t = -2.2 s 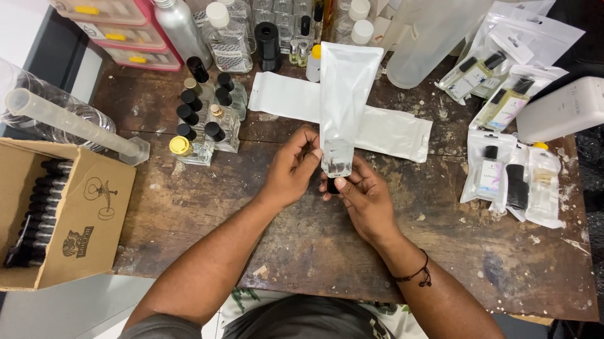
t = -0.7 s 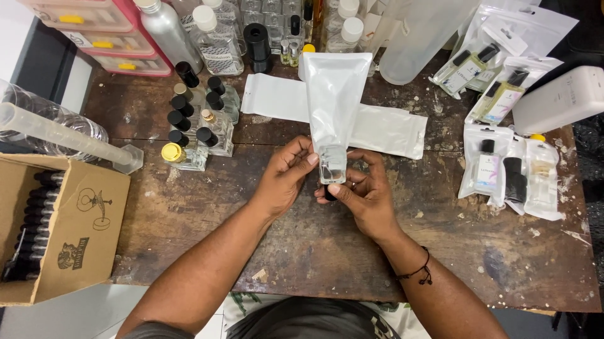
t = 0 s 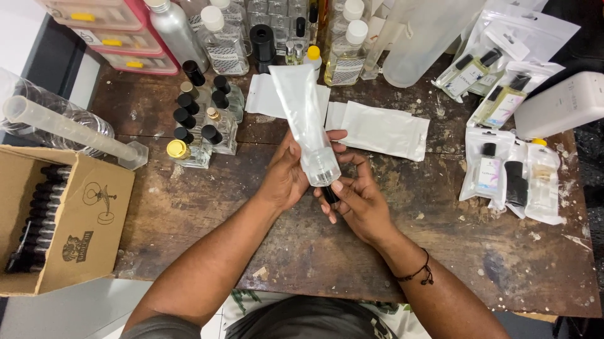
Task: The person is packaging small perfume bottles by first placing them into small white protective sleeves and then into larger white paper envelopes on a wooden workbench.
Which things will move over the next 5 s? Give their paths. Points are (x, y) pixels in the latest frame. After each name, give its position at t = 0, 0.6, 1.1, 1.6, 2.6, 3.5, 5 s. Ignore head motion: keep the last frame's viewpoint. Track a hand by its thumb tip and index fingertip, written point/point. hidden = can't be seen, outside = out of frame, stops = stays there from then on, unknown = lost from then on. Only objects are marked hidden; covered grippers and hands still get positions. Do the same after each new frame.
white zip pouch with clear front: (302, 118) (283, 127) (329, 108) (341, 105) (341, 111) (310, 109) (307, 156)
square glass perfume bottle with black cap: (322, 170) (312, 171) (335, 165) (341, 162) (343, 163) (315, 159) (310, 179)
left hand: (295, 140)/(316, 123) (312, 136)/(304, 128) (320, 149)/(315, 128) (336, 166)/(332, 140) (336, 165)/(327, 145) (313, 147)/(315, 125) (317, 133)/(325, 141)
right hand: (336, 184)/(339, 159) (321, 186)/(321, 174) (345, 175)/(330, 168) (347, 175)/(335, 161) (347, 173)/(342, 160) (318, 205)/(335, 155) (314, 201)/(315, 167)

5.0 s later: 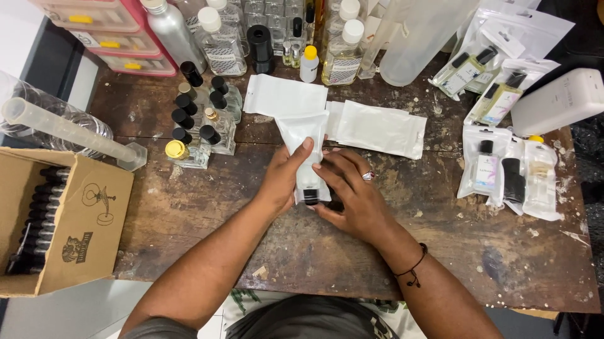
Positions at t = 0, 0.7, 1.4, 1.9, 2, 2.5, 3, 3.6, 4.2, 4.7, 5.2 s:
white zip pouch with clear front: (305, 155) (317, 170) (331, 158) (351, 155) (358, 161) (343, 188) (341, 181) (342, 193) (342, 196) (342, 194) (324, 173)
square glass perfume bottle with black cap: (309, 179) (315, 158) (314, 148) (337, 160) (341, 171) (341, 202) (340, 195) (340, 207) (339, 208) (341, 206) (324, 184)
left hand: (315, 133)/(323, 141) (330, 152)/(336, 150) (316, 151)/(312, 130) (332, 176)/(321, 148) (336, 187)/(328, 153) (338, 172)/(333, 164) (324, 157)/(323, 155) (336, 172)/(334, 172) (337, 166)/(339, 167) (337, 165)/(337, 170) (309, 152)/(305, 154)
right hand: (313, 201)/(313, 166) (323, 183)/(323, 167) (378, 159)/(375, 155) (370, 157)/(378, 142) (370, 159)/(380, 145) (339, 170)/(349, 165) (356, 154)/(358, 158) (340, 174)/(345, 175) (347, 175)/(352, 172) (352, 172)/(356, 172) (386, 155)/(384, 157)

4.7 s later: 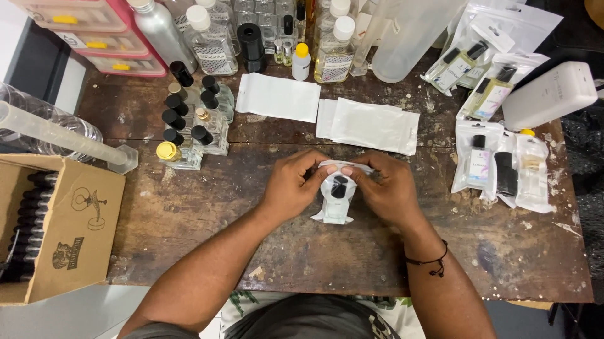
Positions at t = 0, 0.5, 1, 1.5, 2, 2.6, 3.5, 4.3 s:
white zip pouch with clear front: (337, 192) (318, 172) (318, 165) (331, 164) (372, 175) (550, 153) (559, 175) (537, 168)
square glass perfume bottle with black cap: (336, 204) (319, 183) (318, 179) (337, 182) (382, 195) (551, 178) hidden (539, 171)
left hand: (332, 164)/(332, 169) (303, 151)/(299, 153) (286, 130)/(303, 146) (310, 149)/(309, 154) (341, 189)/(350, 171) (352, 223)/(368, 193) stops
right hand: (347, 170)/(351, 170) (380, 152)/(378, 155) (342, 166)/(343, 152) (328, 191)/(346, 154) (362, 207)/(377, 177) (520, 177)/(555, 155) (481, 148)/(514, 130) (390, 125)/(412, 109)

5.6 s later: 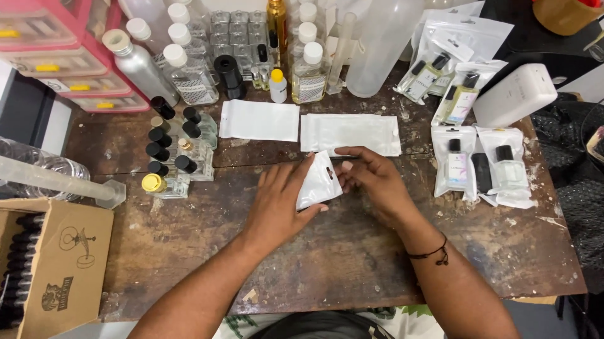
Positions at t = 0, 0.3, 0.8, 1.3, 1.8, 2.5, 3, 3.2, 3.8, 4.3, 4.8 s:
white zip pouch with hang hole: (310, 183) (304, 187) (305, 188) (306, 190) (307, 192) (306, 201) (304, 205) (304, 210) (294, 209) (287, 214) (291, 204)
black perfume bottle cap: (185, 164) (185, 164) (185, 164) (185, 164) (185, 164) (185, 164) (185, 164) (185, 164) (185, 164) (185, 164) (238, 152)
left hand: (319, 207)/(310, 156) (328, 215)/(314, 156) (323, 211)/(314, 157) (323, 214)/(318, 162) (322, 215)/(322, 166) (325, 217)/(330, 181) (327, 223)/(328, 181) (331, 230)/(333, 182) (322, 215)/(323, 179) (325, 219)/(314, 190) (326, 212)/(316, 184)
right hand: (344, 163)/(336, 150) (332, 187)/(332, 173) (337, 177)/(332, 176) (329, 187)/(329, 182) (334, 190)/(333, 187) (315, 200)/(318, 197) (319, 209)/(326, 203) (322, 210)/(328, 203) (331, 199)/(323, 186) (284, 188)/(277, 162) (206, 189)/(197, 162)

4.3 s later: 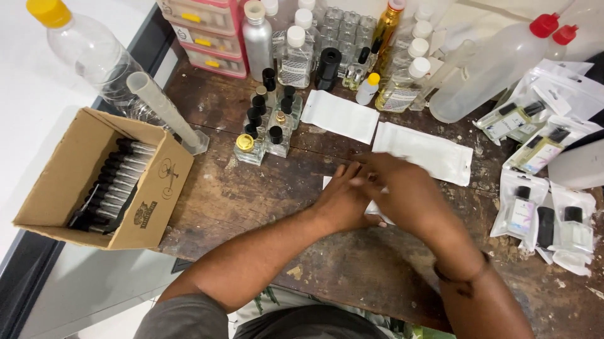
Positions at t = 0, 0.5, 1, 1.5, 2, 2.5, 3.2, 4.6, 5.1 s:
white zip pouch with hang hole: (370, 203) (378, 196) (378, 205) (418, 199) stops
clear glass perfume spray bottle: (278, 144) (279, 148) (366, 147) (405, 175) (376, 206) (397, 177) (399, 175) (425, 188) (413, 176)
black perfume bottle cap: (276, 135) (328, 137) (390, 139) (405, 155) (356, 158) (349, 168) (356, 171) (350, 196) (350, 196)
left hand: (381, 223)/(377, 193) (384, 216)/(380, 188) (382, 221)/(387, 183) (395, 203)/(388, 161) (361, 154)/(350, 164) (350, 146)/(345, 158) (377, 175)/(365, 166) (307, 125)/(347, 105) (342, 135)/(354, 116)
right hand: (360, 181)/(358, 156) (286, 162)/(286, 135) (364, 157)/(377, 136) (399, 176)/(405, 161) (376, 206)/(370, 196) (404, 179)/(402, 144) (382, 179)/(418, 143) (447, 165)/(423, 173) (440, 167)/(419, 150)

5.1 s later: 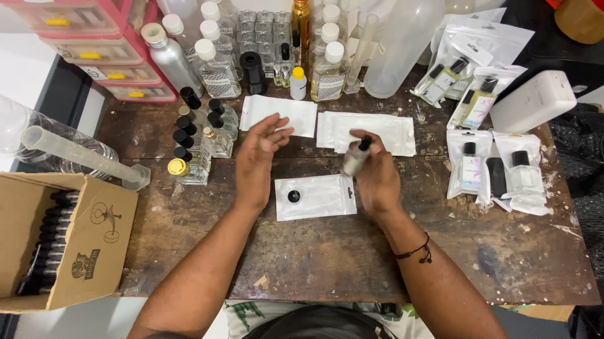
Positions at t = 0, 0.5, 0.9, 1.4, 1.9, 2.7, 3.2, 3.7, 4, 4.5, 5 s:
white zip pouch with hang hole: (316, 197) (316, 197) (316, 197) (316, 197) (316, 197) (316, 197) (316, 197) (316, 197) (316, 197) (324, 193) (330, 210)
clear glass perfume spray bottle: (356, 160) (320, 164) (295, 163) (296, 166) (310, 178) (360, 156) (319, 183) (321, 185) (322, 184) (382, 142) (372, 139)
black perfume bottle cap: (293, 196) (293, 196) (293, 196) (293, 196) (294, 184) (294, 166) (296, 150) (312, 169) (318, 170) (407, 127) (401, 131)
left hand: (263, 139)/(276, 117) (300, 166)/(323, 139) (286, 149)/(305, 148) (283, 150)/(303, 150) (304, 169)/(306, 155) (296, 178)/(291, 166) (292, 151)/(294, 136) (317, 176)/(301, 134) (318, 177)/(304, 135) (341, 216)/(335, 174) (355, 233)/(345, 180)
right hand: (371, 146)/(351, 134) (307, 176)/(332, 167) (397, 157)/(391, 128) (400, 163)/(385, 138) (300, 202)/(308, 144) (350, 150)/(358, 135) (305, 190)/(322, 131) (308, 195)/(312, 157) (309, 192)/(311, 163) (389, 138)/(394, 120) (376, 136)/(391, 120)

